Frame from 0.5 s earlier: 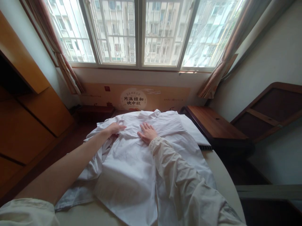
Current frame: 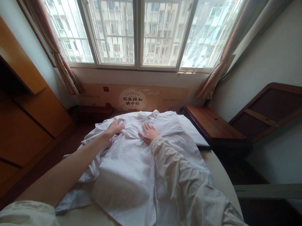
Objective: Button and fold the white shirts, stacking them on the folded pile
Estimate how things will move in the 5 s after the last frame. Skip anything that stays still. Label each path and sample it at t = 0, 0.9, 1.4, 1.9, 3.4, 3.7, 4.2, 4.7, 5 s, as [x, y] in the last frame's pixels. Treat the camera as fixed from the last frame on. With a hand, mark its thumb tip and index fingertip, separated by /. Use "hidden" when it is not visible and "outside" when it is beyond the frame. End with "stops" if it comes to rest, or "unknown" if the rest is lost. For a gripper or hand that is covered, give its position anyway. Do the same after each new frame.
white button-up shirt: [148, 152] [152, 153] [155, 154] [156, 153] [153, 154] [152, 155] [153, 157] [150, 162] [150, 158]
left hand: [126, 128]/[125, 127] [142, 152]/[136, 144] [145, 171]/[150, 157] [144, 193]/[150, 182] [125, 205]/[126, 197] [129, 200]/[127, 196] [114, 196]/[133, 183] [114, 203]/[114, 206] [107, 217]/[103, 222]
right hand: [138, 133]/[142, 125] [146, 126]/[153, 129] [149, 125]/[150, 124] [145, 126]/[149, 127] [148, 126]/[150, 125] [148, 128]/[150, 119] [145, 137]/[148, 129] unknown

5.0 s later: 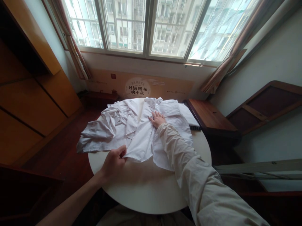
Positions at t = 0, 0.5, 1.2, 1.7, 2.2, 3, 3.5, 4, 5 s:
white button-up shirt: [153, 131] [153, 131] [155, 132] [154, 133] [152, 131] [155, 131] [157, 132] [151, 128] [147, 128]
left hand: [124, 157]/[122, 158] [135, 164]/[134, 161] [149, 147]/[148, 142] [152, 163]/[154, 141] [150, 174]/[156, 146] [146, 128]/[145, 126] [146, 111]/[142, 114] [137, 102]/[136, 103] [152, 111]/[154, 110]

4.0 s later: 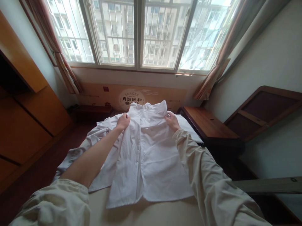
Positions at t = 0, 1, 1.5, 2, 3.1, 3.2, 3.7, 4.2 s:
white button-up shirt: [147, 147] [142, 148] [140, 148] [139, 147] [142, 140] stops
left hand: [129, 117]/[129, 119] [147, 127]/[149, 124] [148, 121]/[145, 121] [145, 120]/[143, 120] [134, 116]/[132, 114] [135, 118]/[132, 114] [148, 132]/[144, 134] [147, 130]/[144, 132]
right hand: [164, 117]/[164, 114] [156, 127]/[152, 123] [144, 138]/[144, 133] unknown

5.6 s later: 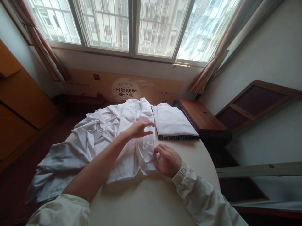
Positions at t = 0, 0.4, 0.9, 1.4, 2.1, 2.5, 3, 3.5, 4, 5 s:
left hand: [152, 132]/[155, 128] [154, 138]/[156, 135] [152, 145]/[156, 132] [148, 132]/[149, 126] [140, 124]/[141, 120] [140, 124]/[142, 123] [138, 124]/[139, 124] [140, 125]/[139, 117] [143, 128]/[139, 119] [111, 148]/[122, 142]
right hand: [156, 160]/[155, 155] [157, 158]/[158, 160] [154, 172]/[159, 169] [160, 178]/[162, 177] [146, 109]/[148, 109] [142, 109]/[144, 110] [138, 110]/[138, 109] [140, 113]/[138, 108] [137, 112]/[137, 107] [164, 153]/[150, 144]

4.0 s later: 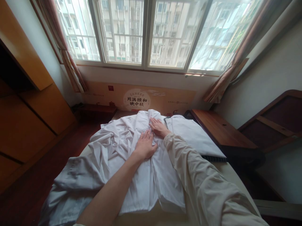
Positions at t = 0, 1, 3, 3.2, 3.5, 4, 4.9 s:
white button-up shirt: [151, 153] [150, 155] [154, 133] [153, 133] [155, 132] [152, 133] [152, 133]
left hand: [157, 144]/[153, 133] [125, 167]/[136, 160] [147, 120]/[145, 122] [144, 125]/[142, 124] [142, 135]/[143, 134] [139, 137]/[136, 138] [146, 144]/[146, 134]
right hand: [150, 125]/[149, 119] [185, 178]/[168, 166] unknown

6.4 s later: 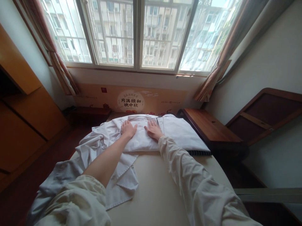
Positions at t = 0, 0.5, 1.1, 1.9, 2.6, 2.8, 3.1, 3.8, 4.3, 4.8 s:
white button-up shirt: [142, 133] [142, 134] [146, 105] [142, 136] [141, 136] [141, 136] [141, 137] [143, 138] stops
left hand: [137, 125]/[130, 121] [136, 121]/[130, 122] [132, 101]/[131, 100] [142, 150]/[143, 141] [139, 150]/[142, 141] [139, 150]/[140, 140] [135, 146]/[136, 142] [128, 141]/[126, 138] [127, 140]/[128, 139] [131, 143]/[129, 141]
right hand: [145, 127]/[147, 122] [150, 124]/[151, 120] [159, 109]/[160, 106] [147, 152]/[145, 139] [143, 151]/[142, 139] [141, 149]/[143, 136] [148, 147]/[149, 138] [160, 145]/[160, 141] [163, 143]/[162, 142] [163, 144]/[160, 143]

